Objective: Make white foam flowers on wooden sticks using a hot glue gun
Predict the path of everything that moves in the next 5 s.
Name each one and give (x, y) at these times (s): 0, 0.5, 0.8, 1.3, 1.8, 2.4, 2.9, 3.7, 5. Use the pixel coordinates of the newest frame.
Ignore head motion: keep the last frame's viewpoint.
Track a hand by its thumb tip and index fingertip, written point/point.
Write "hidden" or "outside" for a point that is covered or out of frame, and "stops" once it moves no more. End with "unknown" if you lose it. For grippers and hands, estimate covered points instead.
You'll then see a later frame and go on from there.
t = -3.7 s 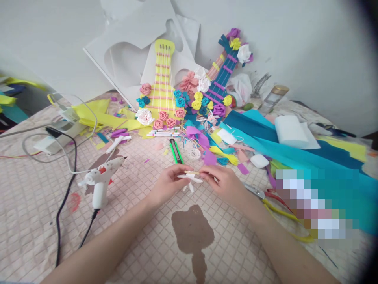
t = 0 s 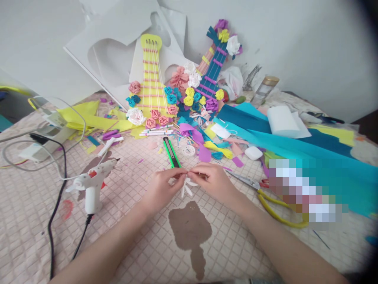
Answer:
white foam flower: (187, 185) (187, 177) (186, 175) (191, 181) (192, 183) (191, 183) (189, 181) stops
left hand: (184, 176)/(188, 176) (187, 176)/(187, 170) (186, 175)/(185, 165) (191, 184)/(189, 167) (191, 186)/(190, 168) (191, 186)/(190, 170) (190, 184)/(190, 171) (189, 182)/(190, 172) (176, 173)/(179, 160)
right hand: (190, 174)/(189, 180) (195, 174)/(190, 174) (203, 170)/(199, 166) (195, 176)/(192, 178) (195, 177)/(191, 178) (193, 178)/(191, 179) (193, 176)/(190, 177) (192, 177)/(189, 177) (194, 170)/(195, 177)

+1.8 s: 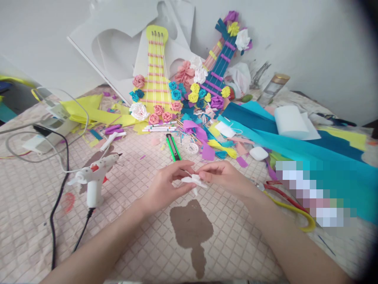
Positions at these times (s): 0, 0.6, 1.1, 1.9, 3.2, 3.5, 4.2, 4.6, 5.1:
white foam flower: (195, 181) (194, 181) (192, 179) (192, 177) (194, 177) (192, 180) (190, 182) (185, 188) (186, 191)
white hot glue gun: (97, 171) (97, 171) (97, 171) (97, 171) (97, 171) (97, 171) (101, 180) (144, 221) (158, 226)
left hand: (194, 185)/(194, 166) (194, 184)/(193, 168) (193, 182)/(194, 169) (192, 180)/(193, 170) (179, 171)/(184, 158) (108, 202)/(87, 189) (116, 188)/(113, 184) (147, 217)/(153, 208) (155, 219)/(161, 212)
right hand: (198, 175)/(194, 176) (196, 176)/(193, 177) (196, 175)/(193, 175) (196, 175)/(192, 175) (198, 168)/(198, 176) (197, 171)/(197, 178) (195, 173)/(196, 180) (189, 181)/(189, 187) (188, 180)/(186, 188)

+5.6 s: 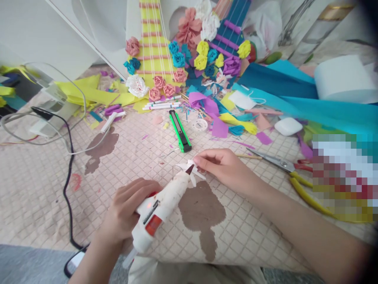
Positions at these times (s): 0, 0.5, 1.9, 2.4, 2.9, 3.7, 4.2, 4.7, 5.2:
white hot glue gun: (159, 207) (158, 205) (158, 204) (158, 204) (157, 204) (157, 203) (136, 194) (93, 156) (94, 156)
left hand: (154, 200)/(161, 196) (154, 201)/(159, 196) (156, 198)/(160, 200) (156, 199)/(160, 200) (155, 199)/(159, 199) (154, 198)/(159, 197) (144, 194)/(146, 192) (108, 168)/(102, 175) unknown

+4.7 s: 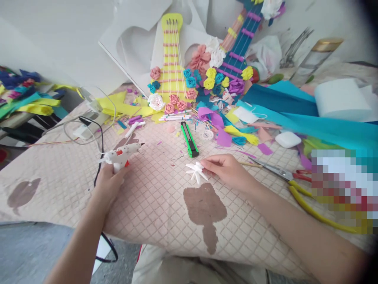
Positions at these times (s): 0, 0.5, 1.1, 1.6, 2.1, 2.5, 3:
white foam flower: (197, 170) (196, 171) (202, 163) stops
right hand: (200, 162)/(198, 170) (200, 164)/(198, 171) (207, 155)/(206, 166) (205, 158)/(203, 165) (204, 160)/(201, 164) (203, 161)/(201, 165) (205, 158)/(203, 163)

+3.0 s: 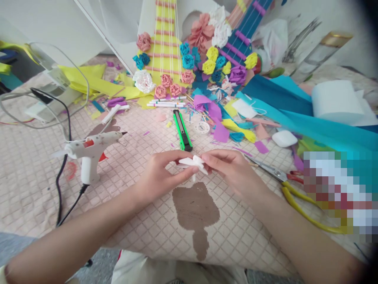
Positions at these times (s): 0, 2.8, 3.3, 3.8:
white foam flower: (195, 163) (176, 146) (174, 144) (174, 140)
left hand: (197, 168)/(195, 161) (183, 150)/(179, 144) (180, 149)/(177, 143) (176, 146)/(172, 137)

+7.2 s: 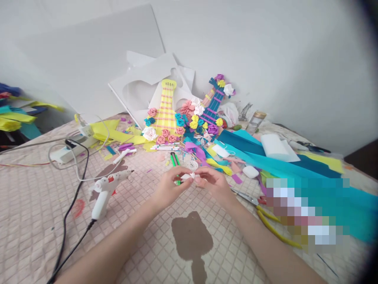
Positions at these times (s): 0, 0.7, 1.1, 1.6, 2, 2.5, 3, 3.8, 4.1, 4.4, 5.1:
white foam flower: (191, 176) (192, 183) (189, 181) (189, 179) (185, 176) (190, 183) (190, 184) (186, 182) stops
thin wooden stick: hidden hidden hidden hidden (202, 173) (199, 179) stops
left hand: (193, 179)/(193, 177) (199, 186)/(195, 185) (198, 184)/(193, 183) (191, 177)/(189, 179) (188, 175)/(187, 175) (192, 184)/(196, 181) stops
right hand: (196, 179)/(195, 175) (197, 181)/(199, 181) (195, 182)/(197, 181) (198, 184)/(198, 181) (205, 178)/(203, 179) (199, 181)/(196, 183) (195, 183)/(195, 184) stops

